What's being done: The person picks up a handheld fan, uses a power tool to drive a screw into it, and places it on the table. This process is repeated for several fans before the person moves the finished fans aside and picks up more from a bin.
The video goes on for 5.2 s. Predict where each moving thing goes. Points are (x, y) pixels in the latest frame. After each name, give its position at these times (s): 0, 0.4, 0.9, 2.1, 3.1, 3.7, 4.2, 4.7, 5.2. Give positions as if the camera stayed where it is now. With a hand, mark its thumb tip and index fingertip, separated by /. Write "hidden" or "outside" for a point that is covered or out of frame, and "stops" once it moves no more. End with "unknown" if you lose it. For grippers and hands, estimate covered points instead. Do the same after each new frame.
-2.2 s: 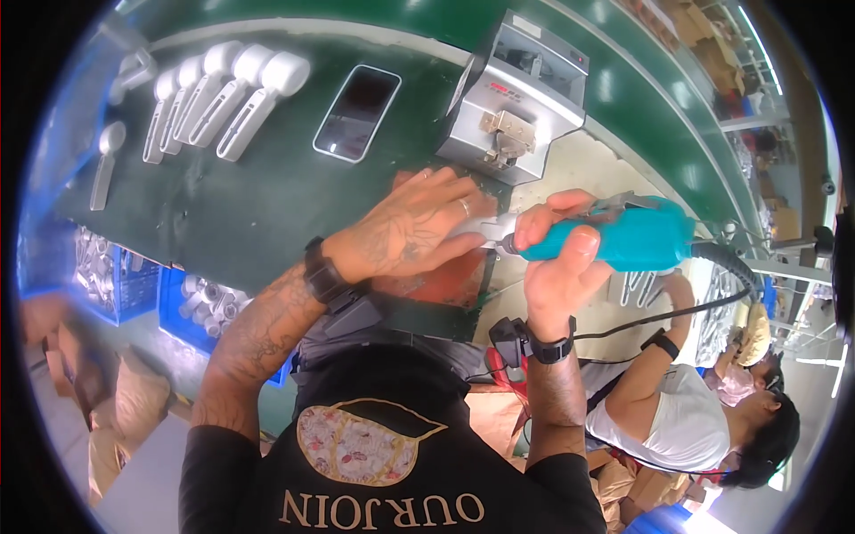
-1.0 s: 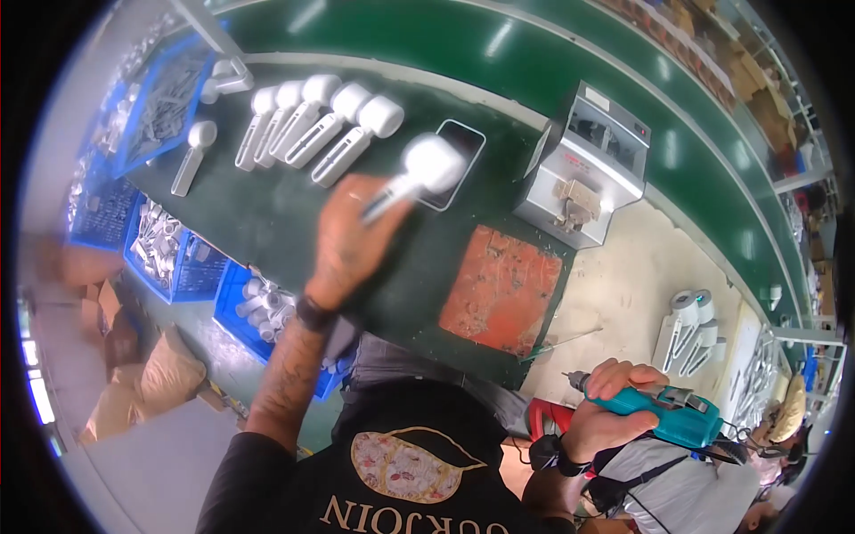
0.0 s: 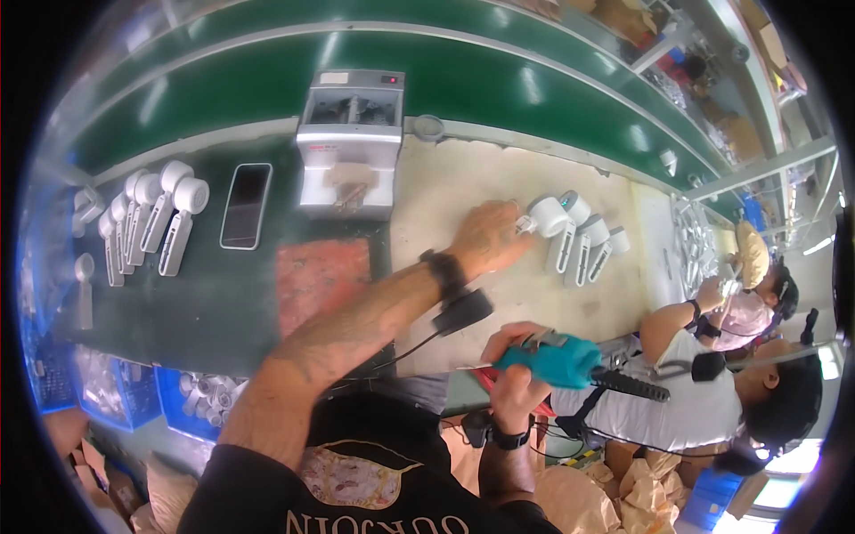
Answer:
teal electric screwdriver: (550, 360) (515, 271) (439, 276) (413, 203) (398, 133) (418, 239) (417, 242) (492, 339) (522, 362)
white handheld fan: (530, 224) (397, 271) (369, 291) (364, 275) (366, 271) (359, 274) (360, 273) (237, 225) (189, 213)
left hand: (526, 240)/(512, 228) (391, 289)/(396, 269) (369, 300)/(368, 275) (368, 289)/(361, 251) (358, 285)/(365, 253) (356, 281)/(354, 254) (356, 283)/(356, 252) (231, 256)/(232, 222) (320, 208)/(304, 180)
right hand: (519, 362)/(509, 324) (486, 275)/(481, 252) (424, 298)/(400, 233) (375, 212)/(379, 190) (358, 127)/(356, 135) (386, 251)/(385, 217) (379, 255)/(381, 241) (522, 360)/(459, 304) (492, 389)/(468, 330)

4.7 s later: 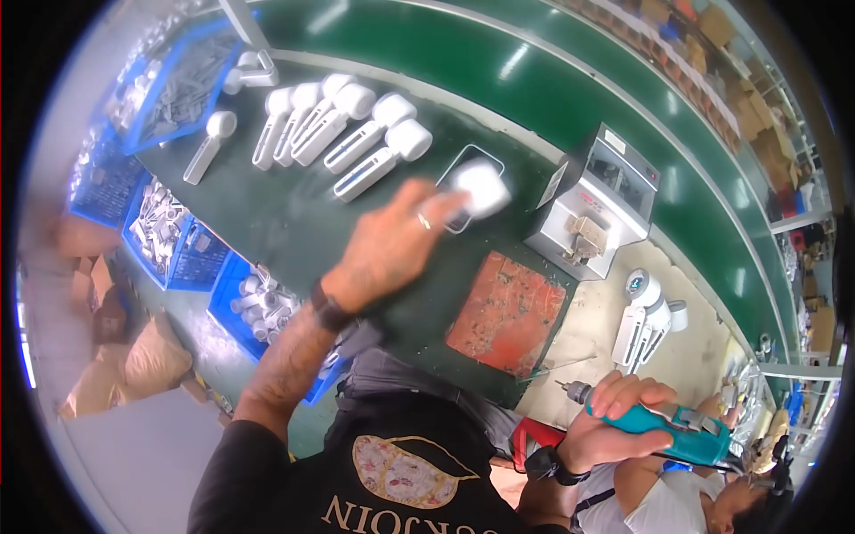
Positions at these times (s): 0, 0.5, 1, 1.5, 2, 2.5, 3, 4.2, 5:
teal electric screwdriver: (659, 427) (645, 448) (640, 436) (658, 418) (687, 329) (663, 244) (658, 296) (667, 271) (645, 336)
white handheld fan: (457, 204) (393, 152) stops
white handheld fan: (633, 315) (633, 315) (629, 302) (588, 342) (558, 323) (555, 313) (551, 312) (554, 311) (560, 311)
left hand: (440, 229)/(464, 202) (561, 249)/(564, 218) (635, 315)/(622, 301) (572, 347)/(582, 328) (551, 328)/(562, 305) (543, 326)/(562, 298) (545, 327)/(559, 296) (543, 314)/(555, 293) (545, 314)/(562, 295)
right hand: (672, 447)/(645, 393) (625, 460)/(616, 408) (623, 444)/(612, 397) (647, 418)/(632, 380) (689, 330)/(654, 279) (646, 226)/(625, 214) (642, 288)/(621, 265) (650, 253)/(626, 239) (627, 331)/(611, 309)

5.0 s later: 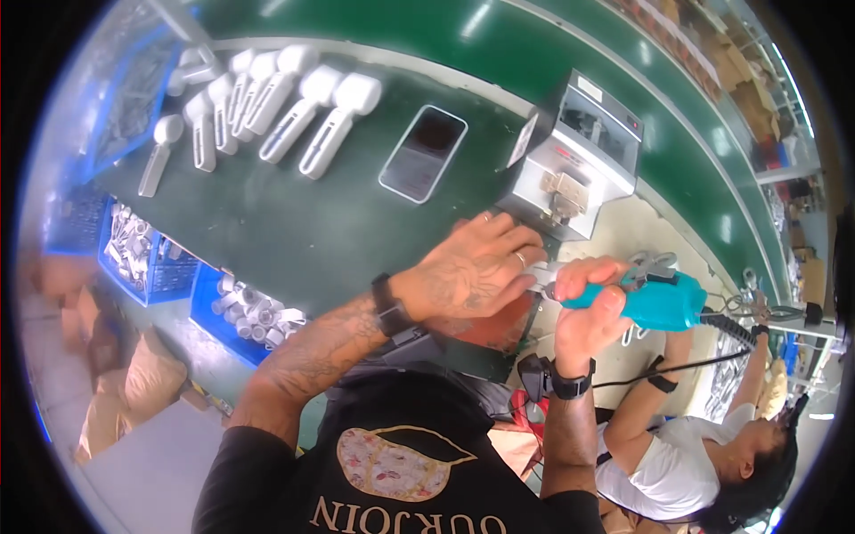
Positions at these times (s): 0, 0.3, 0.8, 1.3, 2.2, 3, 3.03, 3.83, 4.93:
teal electric screwdriver: (635, 299) (664, 358) (644, 379) (641, 371) (640, 394) (641, 413) (643, 406) (667, 196) (642, 254)
white handheld fan: (298, 115) (298, 115) (298, 115) (272, 104) stops
white handheld fan: (338, 125) (338, 125) (338, 125) (308, 102) (313, 110) stops
white handheld fan: (537, 274) (528, 310) (381, 137) (343, 115) (339, 129) stops
white handheld fan: (633, 293) (633, 293) (633, 293) (633, 293) (633, 293) (629, 285) (633, 286) (534, 276) (529, 273)
left hand: (521, 278)/(538, 255) (511, 319)/(531, 300) (373, 161)/(361, 138) (343, 135)/(329, 117) (421, 190)/(416, 158) (632, 298)/(612, 282) (632, 300)/(614, 283) (524, 291)/(541, 258) (527, 290)/(535, 255)
right hand: (614, 296)/(593, 270) (678, 371)/(649, 314) (647, 397)/(625, 338) (638, 385)/(621, 328) (632, 409)/(622, 350) (626, 425)/(620, 370) (630, 413)/(622, 363) (653, 174)/(622, 160) (620, 243)/(597, 235)

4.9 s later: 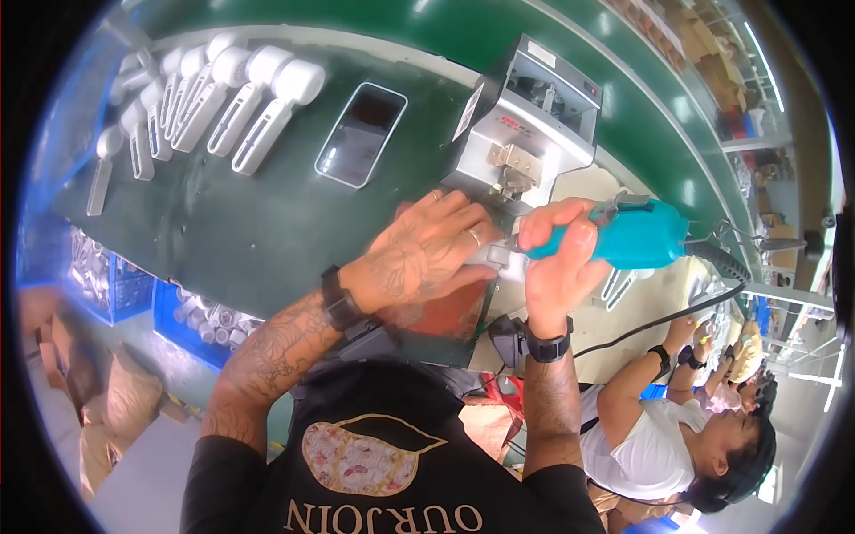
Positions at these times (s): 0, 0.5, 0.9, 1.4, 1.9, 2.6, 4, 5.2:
teal electric screwdriver: (611, 236) (636, 198) (612, 191) (611, 273) (600, 266) (628, 405) (641, 199) (619, 244)
white handheld fan: (275, 117) (275, 117) (275, 117) (275, 117) (275, 117) (290, 74) (257, 105) (257, 105)
white handheld fan: (486, 258) (491, 256) (487, 255) (488, 255) (488, 261) (313, 101) (282, 119) (282, 119)
white handheld fan: (615, 279) (615, 279) (615, 279) (615, 279) (615, 279) (615, 279) (493, 265) (484, 260)
left hand: (486, 274)/(492, 237) (485, 270)/(493, 234) (476, 260)/(492, 234) (481, 260)/(489, 237) (479, 272)/(496, 246) (305, 124)/(306, 92) (480, 278)/(494, 241) (480, 275)/(487, 234)
right hand: (586, 226)/(560, 215) (615, 168)/(583, 150) (591, 170)/(562, 161) (592, 267)/(566, 234) (584, 271)/(557, 246) (628, 421)/(597, 362) (625, 178)/(592, 158) (603, 238)/(569, 202)

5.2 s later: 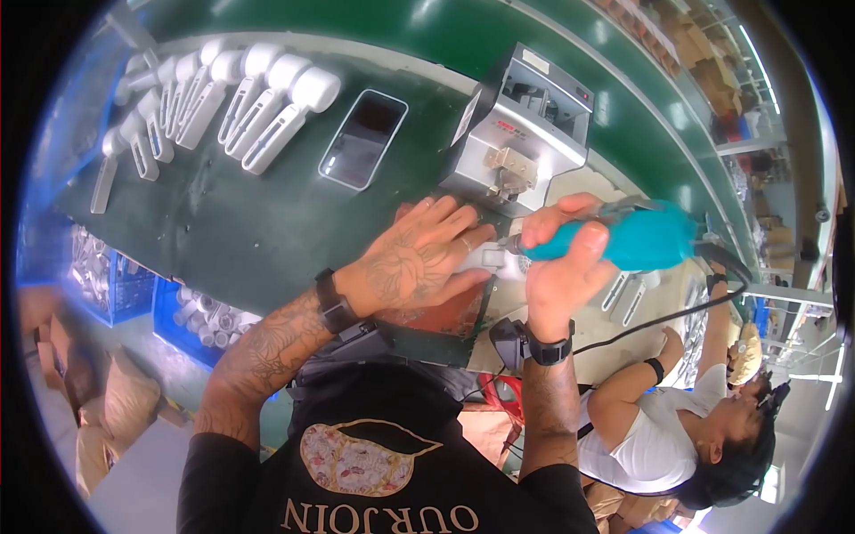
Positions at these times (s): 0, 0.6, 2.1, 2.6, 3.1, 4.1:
teal electric screwdriver: (612, 238) (614, 246) (613, 267) (611, 262) (602, 245) (621, 270)
right hand: (596, 230)/(564, 200) (614, 240)/(574, 205) (620, 272)/(571, 216) (592, 260)/(562, 218) (579, 237)/(552, 229) (607, 269)/(574, 226)

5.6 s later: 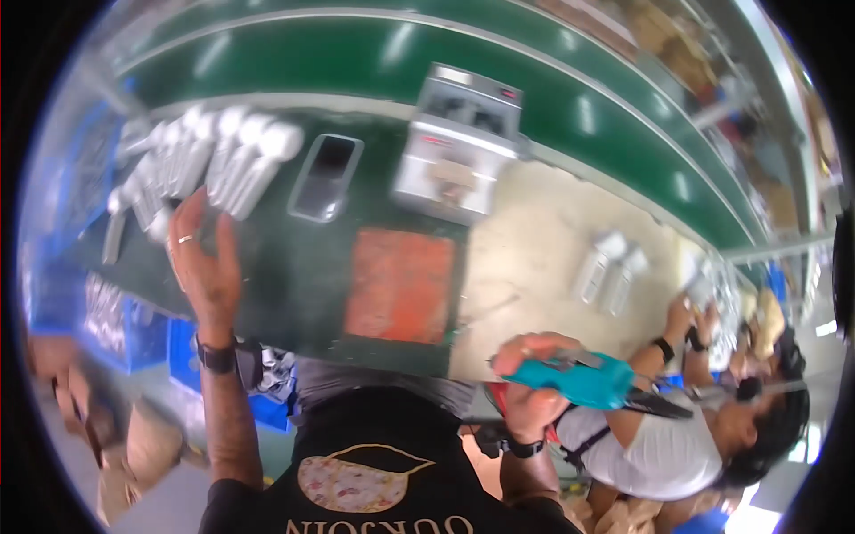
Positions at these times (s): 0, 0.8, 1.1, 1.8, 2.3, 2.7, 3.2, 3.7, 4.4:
teal electric screwdriver: (568, 378) (614, 353) (625, 266) (559, 209) (544, 223) (551, 202) (543, 173) (554, 253) (574, 301)
white handheld fan: (598, 267) (571, 285) (471, 280) (441, 268) (432, 268) (432, 266) (432, 267) (434, 266) (434, 326)
left hand: (228, 215)/(212, 191) (546, 292)/(545, 274) (453, 284)/(458, 253) (454, 288)/(460, 252) (453, 290)/(453, 257) (452, 288)/(452, 254) (443, 280)/(446, 253) (445, 278)/(457, 252) (434, 332)/(447, 317)
right hand: (548, 400)/(535, 334) (607, 365)/(592, 324) (621, 271)/(574, 214) (535, 204)/(512, 186) (516, 218)/(498, 217) (524, 190)/(507, 183) (515, 156)/(494, 160) (532, 258)/(511, 228) (599, 305)/(540, 268)

